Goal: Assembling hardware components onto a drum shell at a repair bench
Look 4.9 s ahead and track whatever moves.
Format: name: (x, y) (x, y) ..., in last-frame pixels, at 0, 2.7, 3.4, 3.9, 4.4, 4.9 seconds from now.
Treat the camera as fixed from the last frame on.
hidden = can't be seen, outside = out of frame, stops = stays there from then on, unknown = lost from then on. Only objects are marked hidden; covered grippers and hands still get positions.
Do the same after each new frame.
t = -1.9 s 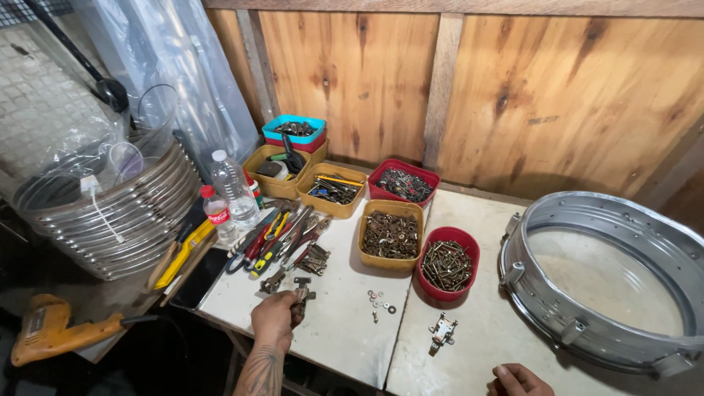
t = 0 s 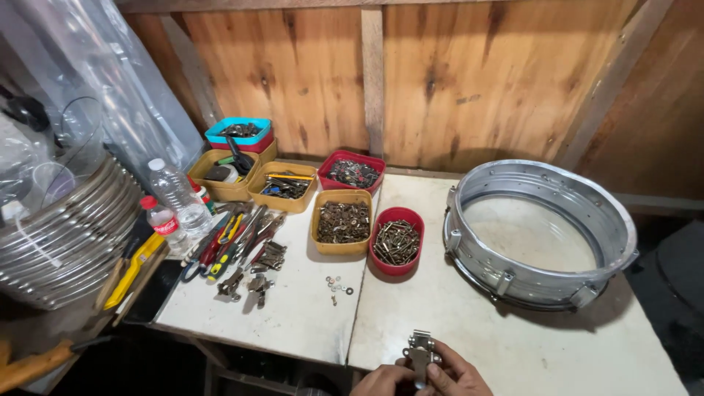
chrome snare strainer: (420, 354) hidden (355, 374) (306, 318) (302, 282) (300, 282)

